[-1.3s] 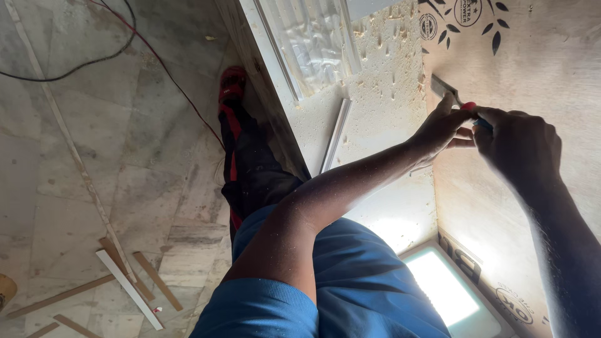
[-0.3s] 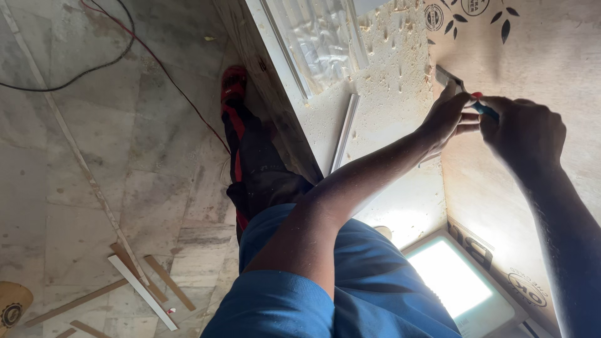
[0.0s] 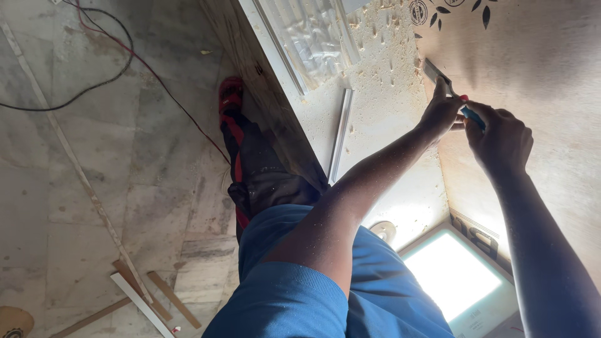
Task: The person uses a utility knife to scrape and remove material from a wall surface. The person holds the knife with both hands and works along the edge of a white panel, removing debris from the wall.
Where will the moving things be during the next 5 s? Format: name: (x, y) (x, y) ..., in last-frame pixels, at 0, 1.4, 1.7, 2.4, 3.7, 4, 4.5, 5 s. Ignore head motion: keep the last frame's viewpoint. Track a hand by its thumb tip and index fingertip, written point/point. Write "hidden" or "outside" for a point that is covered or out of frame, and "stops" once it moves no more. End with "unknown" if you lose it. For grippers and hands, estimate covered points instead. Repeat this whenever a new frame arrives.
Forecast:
left hand: (465, 96)/(443, 76) (478, 103)/(445, 82) (470, 104)/(439, 84) (472, 109)/(443, 90) (473, 103)/(445, 83) (470, 103)/(442, 84) (471, 102)/(448, 83) (475, 101)/(448, 80)
right hand: (469, 115)/(472, 105) (482, 125)/(485, 112) (475, 125)/(478, 112) (478, 128)/(480, 117) (484, 127)/(485, 111) (479, 122)/(481, 109) (483, 125)/(485, 109) (486, 114)/(489, 101)

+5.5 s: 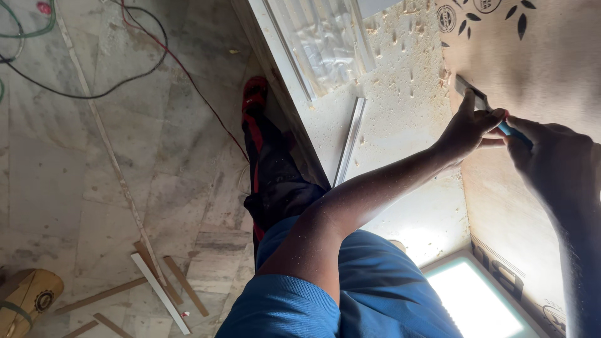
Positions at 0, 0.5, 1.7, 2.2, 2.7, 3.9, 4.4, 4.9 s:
chisel with blue and red handle: (491, 111) (483, 109) (485, 98) (490, 95) (490, 94) (489, 104) (492, 93) (485, 91)
left hand: (503, 112)/(470, 89) (494, 111)/(473, 93) (494, 97)/(474, 86) (500, 94)/(485, 90) (500, 94)/(485, 88) (497, 105)/(484, 98) (502, 93)/(487, 92) (494, 87)/(479, 91)
right hand: (506, 130)/(512, 114) (504, 138)/(509, 118) (504, 124)/(509, 105) (506, 112)/(512, 101) (509, 116)/(515, 98) (504, 123)/(511, 111) (506, 103)/(508, 97) (499, 104)/(501, 96)

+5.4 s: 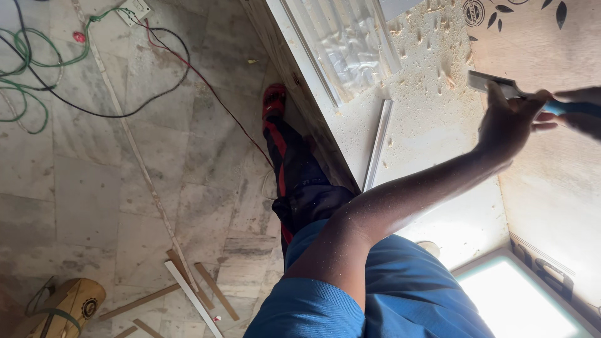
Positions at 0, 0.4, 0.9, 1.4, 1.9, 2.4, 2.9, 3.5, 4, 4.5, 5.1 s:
chisel with blue and red handle: (526, 95) (551, 116) (532, 118) (529, 119) (535, 125) (534, 129) (545, 145) (539, 145) (537, 145) (528, 140) (539, 158)
left hand: (540, 96)/(517, 93) (569, 118)/(539, 108) (549, 116)/(525, 112) (544, 122)/(527, 114) (547, 126)/(529, 120) (547, 132)/(529, 119) (552, 150)/(510, 122) (551, 151)/(513, 122) (545, 149)/(518, 129) (542, 136)/(514, 115) (543, 151)/(522, 137)
right hand: (551, 106)/(554, 93) (577, 149)/(579, 132) (553, 143)/(562, 123) (546, 142)/(553, 124) (552, 149)/(559, 127) (561, 156)/(559, 141) (566, 177)/(566, 161) (559, 177)/(558, 162) (553, 174)/(554, 160) (555, 155)/(557, 147) (558, 192)/(562, 174)

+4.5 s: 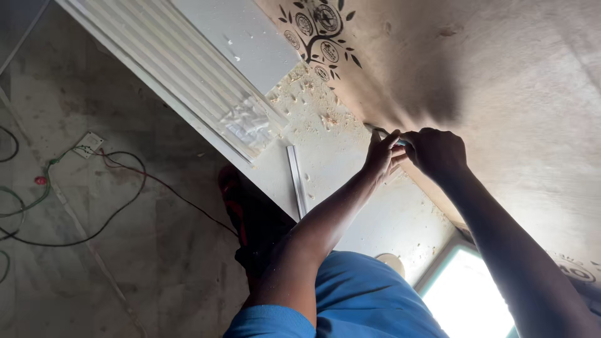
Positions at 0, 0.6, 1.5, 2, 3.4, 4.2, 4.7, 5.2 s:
chisel with blue and red handle: (393, 137) (403, 146) (391, 132) (388, 134) (347, 145) (355, 102) (369, 104) (374, 110)
left hand: (400, 131)/(383, 124) (406, 141)/(394, 136) (393, 129)/(391, 128) (391, 132)/(388, 129) (332, 152)/(352, 139) (338, 88)/(360, 96) (363, 93)/(380, 101) (372, 104)/(378, 103)
right hand: (406, 140)/(406, 134) (419, 164)/(416, 151) (398, 137)/(396, 129) (396, 139)/(396, 133) (350, 149)/(347, 147) (356, 104)/(358, 107) (366, 108)/(362, 109) (371, 112)/(365, 108)

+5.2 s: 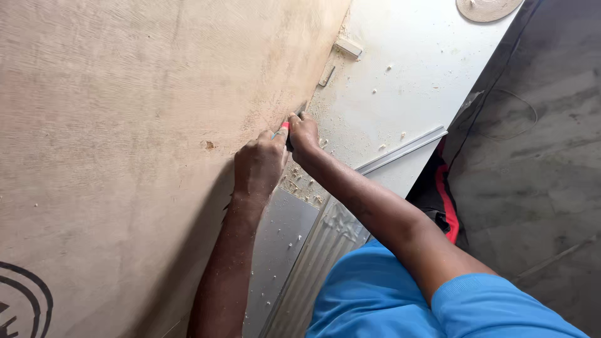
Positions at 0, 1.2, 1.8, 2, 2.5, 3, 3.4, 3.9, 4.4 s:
chisel with blue and red handle: (287, 123) (286, 144) (285, 143) (287, 140) (287, 135) (284, 136) (286, 126) (287, 127) (286, 132)
left hand: (284, 146)/(281, 139) (276, 177)/(279, 162) (278, 171)/(276, 165) (278, 171)/(276, 165) (276, 163)/(279, 148) (274, 167)/(278, 154) (276, 151)/(277, 140) (279, 147)/(279, 136) (278, 155)/(281, 143)
right hand: (290, 114)/(288, 116) (293, 138)/(298, 125) (289, 134)/(301, 121) (292, 130)/(304, 117) (295, 124)/(296, 121) (290, 127)/(292, 118) (293, 120)/(295, 116) (290, 119)/(289, 121) (290, 122)/(288, 119)

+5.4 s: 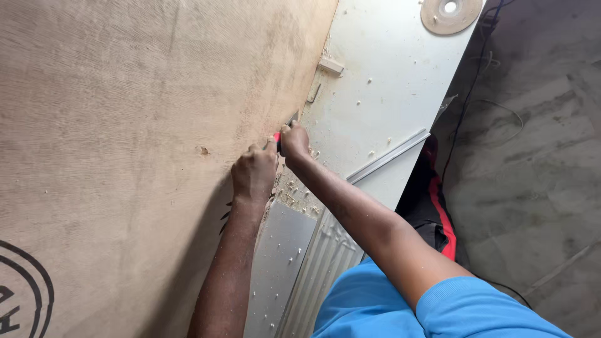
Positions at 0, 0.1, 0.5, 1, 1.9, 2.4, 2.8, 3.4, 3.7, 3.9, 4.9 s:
chisel with blue and red handle: (279, 135) (277, 139) (277, 137) (279, 137) (279, 131) (280, 132) (282, 129) (280, 130) (281, 125) (281, 128) (286, 121)
left hand: (272, 148)/(268, 143) (273, 159)/(267, 146) (263, 157)/(263, 145) (270, 159)/(268, 140) (267, 144)/(271, 129) (269, 150)/(269, 136) (273, 144)/(270, 129) (270, 148)/(268, 132) (272, 141)/(269, 124) (273, 151)/(269, 134) (280, 138)/(277, 124)
right hand: (285, 128)/(283, 130) (281, 131)/(280, 131) (283, 128)/(282, 131) (284, 127)/(283, 135) (285, 123)/(283, 128) (285, 122)/(287, 122) (289, 122)/(293, 116) (286, 117)/(287, 122) (287, 116)/(285, 122) (286, 118)/(287, 116) (291, 112)/(289, 117)

